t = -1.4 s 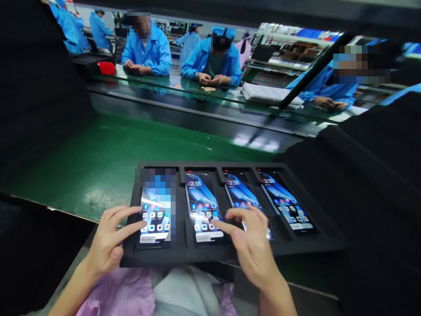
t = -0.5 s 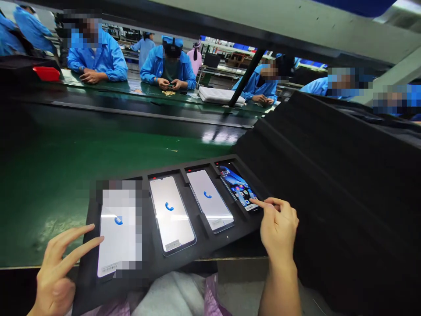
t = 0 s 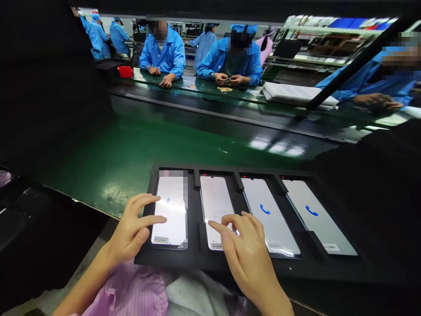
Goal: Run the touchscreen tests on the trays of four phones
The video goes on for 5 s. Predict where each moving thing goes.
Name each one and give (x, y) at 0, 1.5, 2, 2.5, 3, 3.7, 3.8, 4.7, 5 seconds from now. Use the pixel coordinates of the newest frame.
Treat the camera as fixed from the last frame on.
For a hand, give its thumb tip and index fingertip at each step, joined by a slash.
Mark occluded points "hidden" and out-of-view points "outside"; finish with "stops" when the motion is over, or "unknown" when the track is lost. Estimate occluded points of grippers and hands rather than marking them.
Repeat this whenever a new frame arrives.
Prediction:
left hand: (146, 231)/(165, 223) (158, 231)/(180, 223) (149, 246)/(165, 227) (145, 246)/(160, 230) (140, 247)/(158, 222) (143, 245)/(161, 224) (143, 244)/(160, 229) (215, 274)/(213, 237) (214, 275)/(219, 237)
right hand: (229, 233)/(211, 225) (374, 256)/(343, 239) (248, 254)/(226, 236) (194, 243)/(179, 231) (188, 239)/(176, 226) (194, 238)/(182, 232) (195, 238)/(182, 230) (263, 246)/(239, 236) (257, 244)/(238, 235)

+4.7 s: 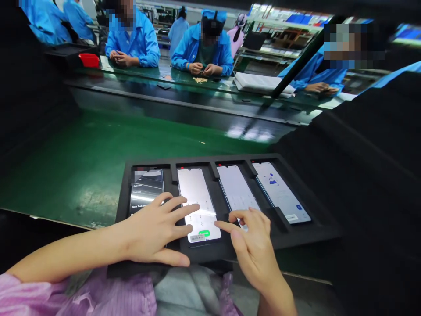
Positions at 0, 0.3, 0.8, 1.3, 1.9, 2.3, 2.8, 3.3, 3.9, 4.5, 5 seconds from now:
left hand: (192, 268)/(192, 229) (191, 271)/(197, 229) (190, 258)/(194, 221) (194, 264)/(193, 228) (197, 266)/(192, 232) (224, 250)/(222, 222) (252, 247)/(246, 222) (252, 229)/(242, 213) (249, 230)/(242, 216) (253, 235)/(248, 222) (266, 292)/(257, 259)
right hand: (236, 230)/(216, 224) (232, 228)/(215, 223) (218, 226)/(201, 218) (231, 227)/(213, 224) (315, 236)/(279, 217) (296, 229)/(268, 222) (288, 225)/(264, 218) (291, 221)/(264, 213) (293, 224)/(266, 217) (325, 227)/(296, 209) (334, 208)/(318, 196)

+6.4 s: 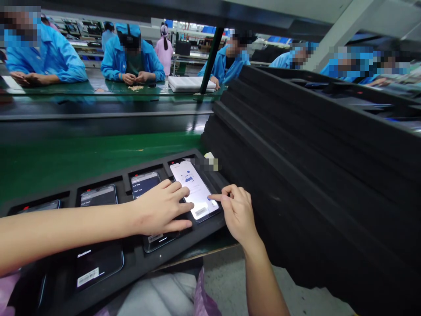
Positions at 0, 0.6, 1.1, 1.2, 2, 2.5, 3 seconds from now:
right hand: (224, 195)/(207, 196) (224, 194)/(207, 191) (209, 185)/(200, 180) (212, 186)/(202, 180) (220, 193)/(209, 202) (219, 192)/(208, 202) (213, 195)/(199, 199)

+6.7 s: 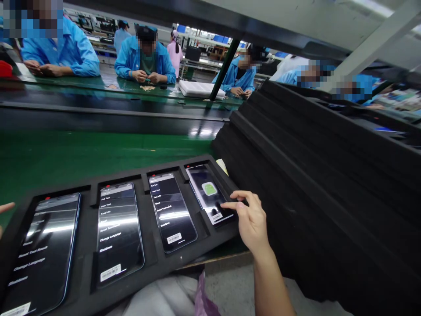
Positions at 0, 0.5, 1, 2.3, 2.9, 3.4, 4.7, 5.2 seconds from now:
right hand: (240, 202)/(220, 205) (225, 194)/(210, 198) (188, 212)/(177, 214) (137, 208)/(134, 198) (124, 206)/(120, 199) (172, 191)/(167, 188) (235, 216)/(217, 214) (206, 181)/(196, 179)

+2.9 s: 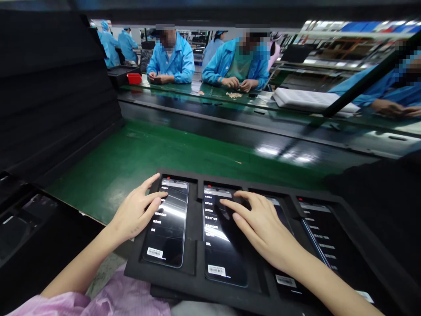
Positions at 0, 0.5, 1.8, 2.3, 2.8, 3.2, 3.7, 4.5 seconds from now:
left hand: (159, 197)/(166, 195) (155, 197)/(163, 187) unknown
right hand: (233, 214)/(221, 203) (296, 225)/(274, 214) outside/(370, 295) (357, 236)/(321, 222) (340, 230)/(310, 219) (273, 218)/(254, 209) (257, 221)/(240, 204) (278, 282)/(250, 263)

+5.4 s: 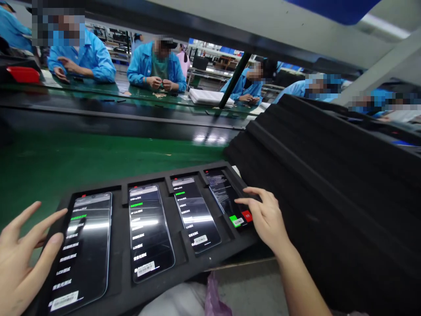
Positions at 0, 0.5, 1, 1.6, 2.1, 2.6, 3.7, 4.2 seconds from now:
right hand: (250, 202)/(234, 203) (229, 186)/(218, 189) (187, 202)/(180, 199) (160, 211)/(150, 198) (155, 258)/(141, 252) (197, 244)/(177, 248) (248, 200)/(230, 199) (232, 195)/(219, 194)

